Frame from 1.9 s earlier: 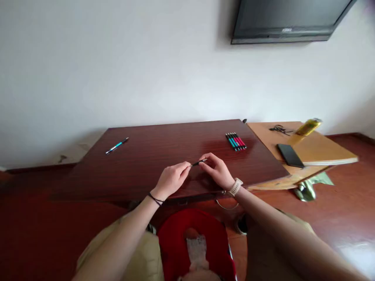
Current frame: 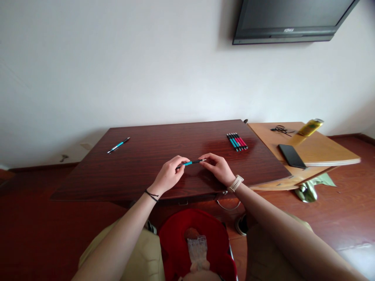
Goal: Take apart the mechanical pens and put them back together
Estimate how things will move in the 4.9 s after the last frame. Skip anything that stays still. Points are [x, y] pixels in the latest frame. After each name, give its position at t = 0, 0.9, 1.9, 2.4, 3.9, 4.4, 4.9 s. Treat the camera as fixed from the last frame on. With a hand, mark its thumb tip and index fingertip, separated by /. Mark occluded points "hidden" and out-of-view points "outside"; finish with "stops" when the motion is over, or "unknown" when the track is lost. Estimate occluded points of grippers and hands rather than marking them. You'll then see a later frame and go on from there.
left hand: [185, 166]/[190, 163] [185, 165]/[189, 164] [187, 166]/[190, 166] [183, 164]/[187, 164] [185, 165]/[188, 164] [177, 161]/[178, 158] [176, 160]/[177, 158]
right hand: [201, 163]/[200, 160] [200, 164]/[199, 162] [200, 160]/[201, 172] [200, 166]/[198, 163] [200, 166]/[200, 163] [205, 158]/[205, 157] [205, 157]/[205, 159]

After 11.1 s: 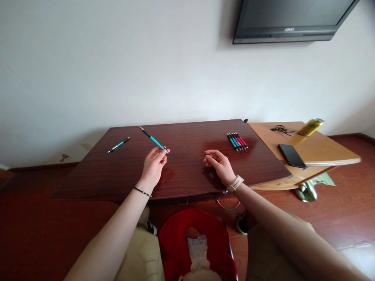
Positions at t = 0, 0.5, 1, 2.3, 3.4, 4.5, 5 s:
teal and black mechanical pen: [155, 140] [172, 156] [174, 159] [157, 148] [180, 142] [183, 152] [169, 151]
left hand: [167, 152]/[165, 149] [173, 156]/[172, 152] [175, 157]/[173, 153] [174, 155]/[172, 153] [173, 155]/[174, 154] [173, 155]/[175, 153] [170, 152]/[173, 148]

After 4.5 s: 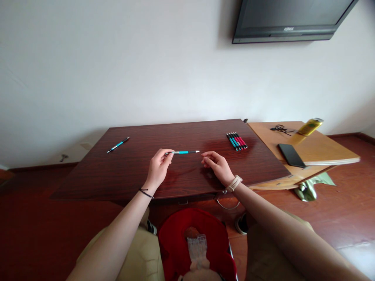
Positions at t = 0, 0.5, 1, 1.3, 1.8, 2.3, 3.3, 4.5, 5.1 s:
teal and black mechanical pen: [183, 152] [169, 151] [172, 138] [174, 138] [173, 146] [176, 155] [167, 164] [178, 167] [191, 161]
left hand: [173, 155]/[174, 153] [170, 152]/[172, 148] [174, 155]/[178, 153] [174, 155]/[179, 153] [174, 155]/[177, 152] [175, 157]/[179, 152] [182, 166]/[183, 170] [188, 177]/[195, 176] [195, 176]/[205, 174]
right hand: [205, 158]/[203, 156] [204, 158]/[202, 156] [204, 158]/[202, 156] [204, 158]/[202, 157] [204, 159]/[202, 157] [204, 159]/[201, 157] [203, 160]/[201, 158] [200, 163]/[198, 161] [198, 164]/[193, 162]

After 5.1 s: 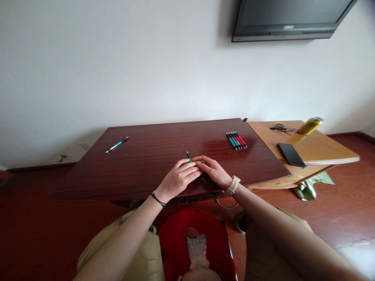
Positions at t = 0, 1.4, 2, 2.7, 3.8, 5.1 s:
teal and black mechanical pen: [190, 161] [187, 171] [184, 166] [196, 163] [237, 155] [233, 149]
left hand: [194, 176]/[205, 174] [181, 158]/[180, 151] [179, 156]/[173, 153] [181, 162]/[179, 157] [167, 172]/[168, 171] [167, 174]/[171, 175]
right hand: [197, 164]/[192, 162] [189, 186]/[185, 172] [191, 183]/[182, 173] [206, 169]/[201, 166] [241, 161]/[244, 160] [239, 161]/[238, 157]

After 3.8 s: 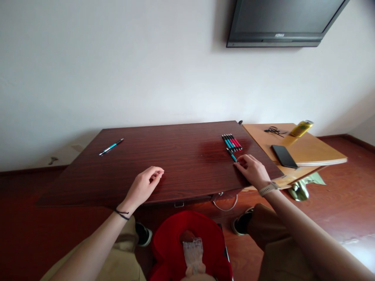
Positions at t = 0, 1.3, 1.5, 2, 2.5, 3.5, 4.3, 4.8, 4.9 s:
teal and black mechanical pen: [233, 157] [229, 151] [228, 150] [225, 146] stops
left hand: [162, 175]/[164, 174] [163, 177]/[166, 178] [163, 177]/[166, 178] [164, 176]/[167, 177] [167, 176]/[171, 177] [168, 176]/[172, 178] [172, 176]/[176, 178] stops
right hand: [236, 163]/[239, 163] [235, 164]/[234, 159] [233, 160]/[232, 157] [231, 156]/[229, 153] [231, 154]/[229, 151] [229, 152]/[227, 149] [206, 172]/[206, 173] stops

